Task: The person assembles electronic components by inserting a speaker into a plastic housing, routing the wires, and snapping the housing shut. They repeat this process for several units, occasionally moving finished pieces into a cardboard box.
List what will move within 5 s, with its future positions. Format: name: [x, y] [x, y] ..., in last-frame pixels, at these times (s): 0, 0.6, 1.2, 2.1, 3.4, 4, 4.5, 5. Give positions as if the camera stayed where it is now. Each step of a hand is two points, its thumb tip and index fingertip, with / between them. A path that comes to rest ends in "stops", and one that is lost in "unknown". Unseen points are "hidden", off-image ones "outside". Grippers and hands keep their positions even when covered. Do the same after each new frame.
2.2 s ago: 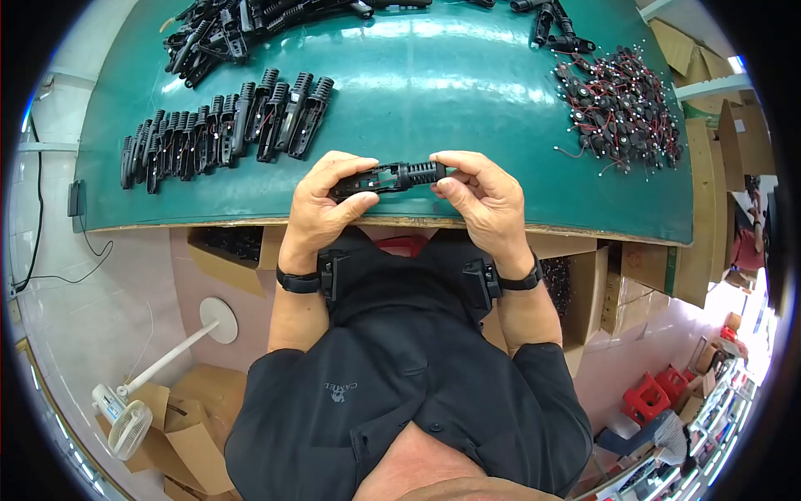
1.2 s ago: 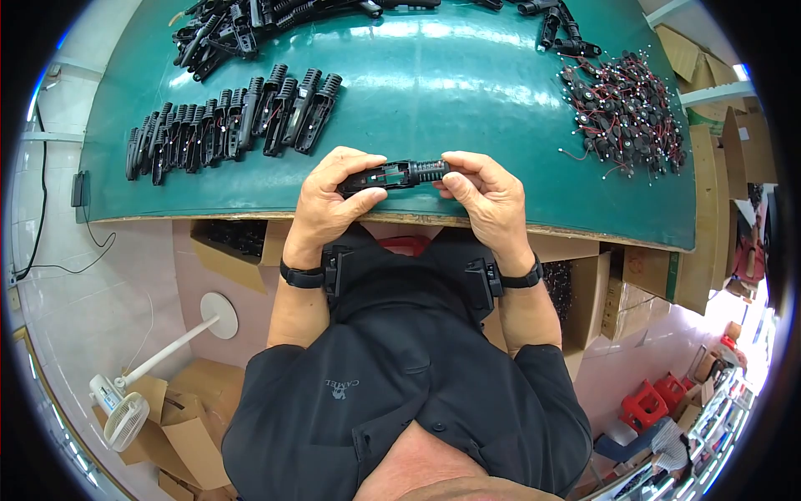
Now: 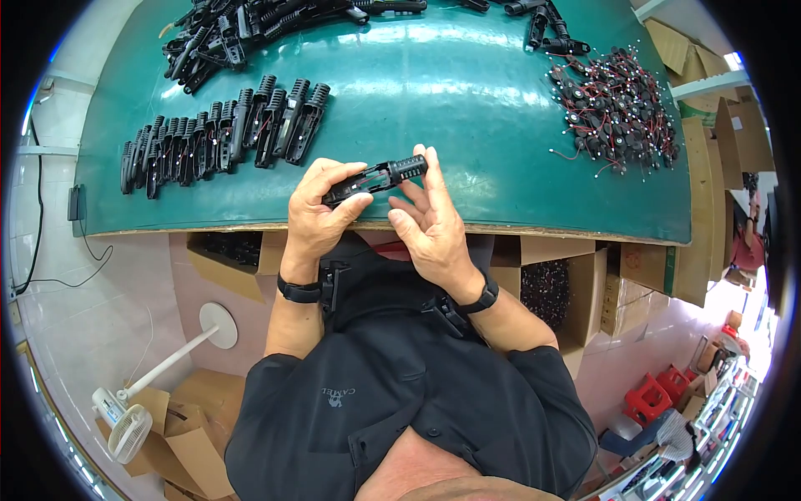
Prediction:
black ribbed plastic housing: [376, 179] [378, 186] [377, 177] [385, 183] [324, 128] stops
left hand: [371, 200]/[363, 166] [371, 206]/[365, 171] [371, 197]/[366, 169] [376, 205]/[374, 184] [174, 187]/[149, 179] [140, 167]/[129, 155] [140, 164]/[126, 154] [140, 168]/[117, 160]
right hand: [394, 212]/[429, 149] [383, 215]/[439, 119] [377, 211]/[428, 111] [383, 210]/[436, 118] [352, 190]/[341, 153] stops

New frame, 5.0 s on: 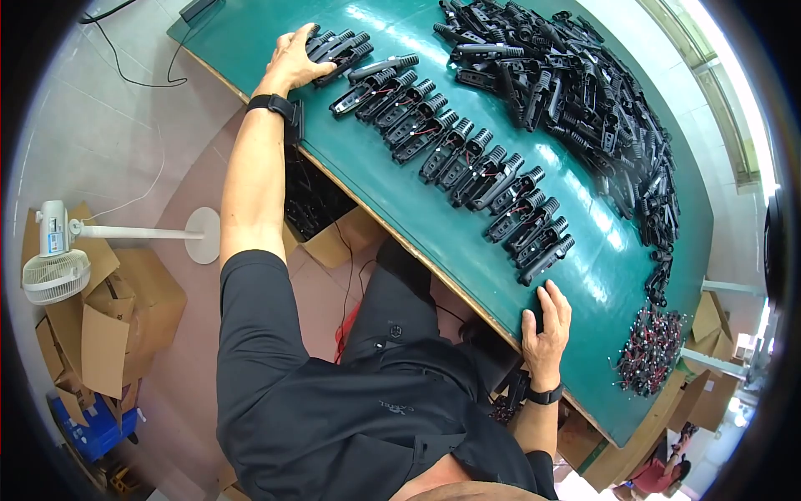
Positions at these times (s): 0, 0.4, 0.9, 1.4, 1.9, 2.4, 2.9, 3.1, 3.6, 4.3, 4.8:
bunch of black plastic housings: [333, 54] [331, 59] [328, 64] [314, 67] [316, 67] [295, 68] [287, 71] [280, 73] [227, 191] [324, 197] hidden
left hand: [329, 66]/[314, 28] [327, 71]/[310, 31] [323, 80]/[309, 43] [298, 84]/[295, 50] [321, 66]/[309, 37] [295, 72]/[289, 63] [285, 72]/[281, 67] [281, 77]/[278, 70] [223, 206]/[226, 195] [322, 199]/[326, 199] [325, 226]/[320, 217]

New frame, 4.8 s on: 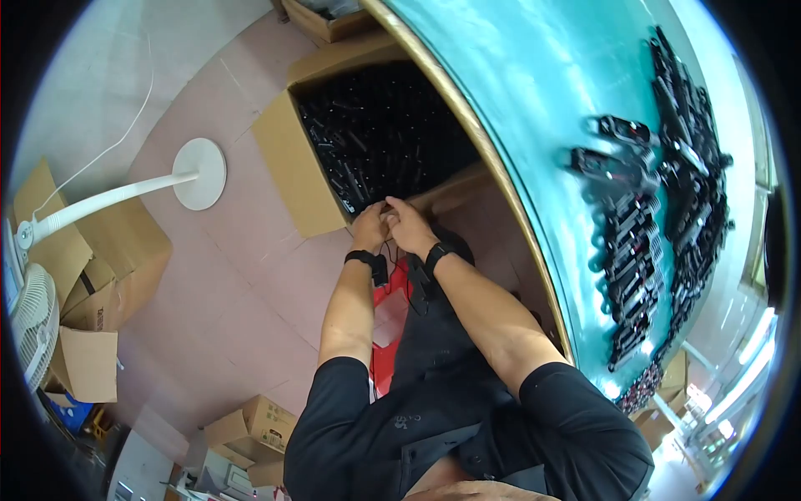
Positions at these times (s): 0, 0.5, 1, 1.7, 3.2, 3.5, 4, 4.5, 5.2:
bunch of black plastic housings: [634, 321] [634, 321] [634, 321] [635, 333] [425, 300] [400, 176] [399, 91] hidden hidden
left hand: [390, 213]/[381, 196] [440, 254]/[437, 232] [613, 394]/[630, 380] [623, 363]/[648, 344] [434, 347]/[415, 321] [402, 190]/[392, 177] [394, 103]/[387, 93] [356, 110]/[350, 97] [536, 228]/[535, 181]
right hand: [390, 215]/[387, 196] [496, 385]/[496, 357] [625, 393]/[635, 376] [636, 348]/[652, 333] [438, 326]/[453, 284] [406, 182]/[409, 162] [401, 98]/[407, 84] [379, 129]/[386, 112] [598, 362]/[623, 330]

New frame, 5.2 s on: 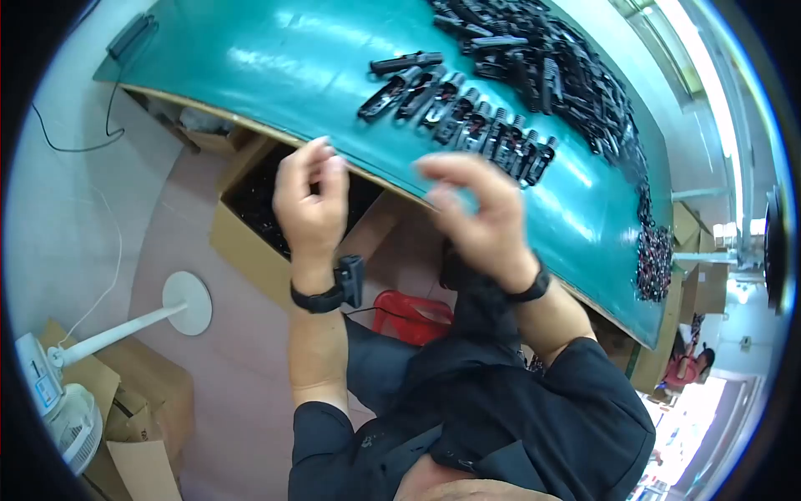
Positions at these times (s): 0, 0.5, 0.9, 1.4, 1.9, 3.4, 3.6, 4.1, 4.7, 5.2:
bunch of black plastic housings: [501, 142] [495, 142] [495, 147] [510, 145] [372, 233] hidden hidden hidden hidden hidden
bunch of black plastic housings: [411, 89] [411, 89] [411, 89] [411, 89] [411, 89] [411, 89] [411, 89] [410, 101] [421, 109] [313, 237]
left hand: [338, 161]/[321, 140] [499, 163]/[480, 124] [500, 166]/[481, 113] [539, 154]/[514, 126] [400, 283]/[352, 248] [287, 172]/[263, 153] [402, 84]/[378, 42] [437, 102]/[410, 73] [423, 105]/[405, 96] [358, 270]/[341, 259]
right hand: [432, 195]/[422, 161] [520, 153]/[541, 131] [538, 157]/[553, 140] [546, 153]/[546, 134] [412, 269]/[422, 192] [334, 244]/[317, 215] [460, 115]/[467, 90] [430, 96]/[437, 79] [446, 81]/[447, 77] [319, 230]/[313, 192]

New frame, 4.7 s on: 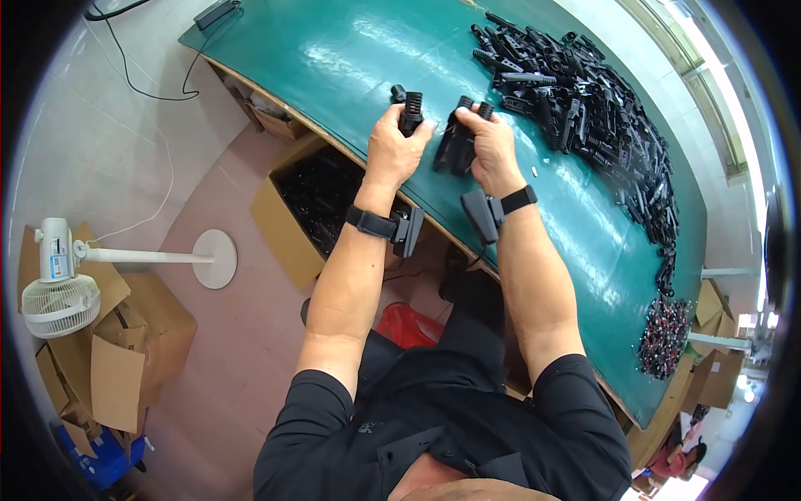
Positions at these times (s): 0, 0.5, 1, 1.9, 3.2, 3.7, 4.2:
bunch of black plastic housings: [438, 129] [319, 213] [378, 205] hidden hidden hidden hidden
left hand: [430, 123]/[418, 114] [344, 246]/[332, 233] [375, 209]/[366, 196] [369, 286]/[379, 278] [456, 361]/[448, 358] [482, 356]/[481, 348] [563, 316]/[570, 309]
right hand: [457, 106]/[461, 103] [319, 204]/[324, 175] [371, 193]/[376, 189] [358, 239]/[362, 229] [604, 342]/[610, 328] [603, 329]/[609, 316] [657, 305]/[665, 302]

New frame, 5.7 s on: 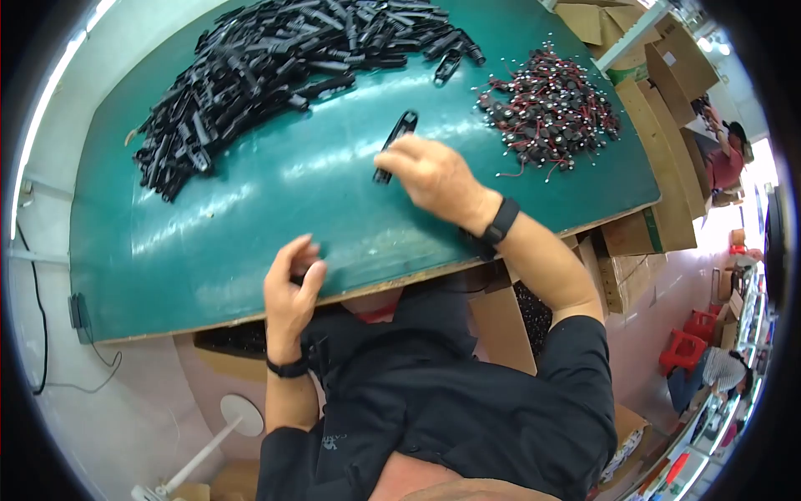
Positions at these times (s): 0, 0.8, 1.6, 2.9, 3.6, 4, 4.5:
black ribbed plastic housing: [396, 147] [333, 251] [318, 248] [328, 269] [334, 264] [347, 262] [344, 259]
small speaker with red wires: hidden hidden [469, 189] [392, 275] [390, 265] hidden hidden
left hand: [318, 262]/[308, 239] [343, 265]/[322, 221] [321, 258]/[310, 223] [334, 281]/[329, 244] [341, 275]/[334, 240] [347, 268]/[337, 241] [339, 262]/[338, 244]
right hand: [403, 165]/[385, 158] [436, 207]/[430, 184] [467, 176]/[464, 179] [379, 277]/[374, 280] [362, 263]/[370, 259] [354, 237]/[367, 237] [369, 226]/[362, 236]

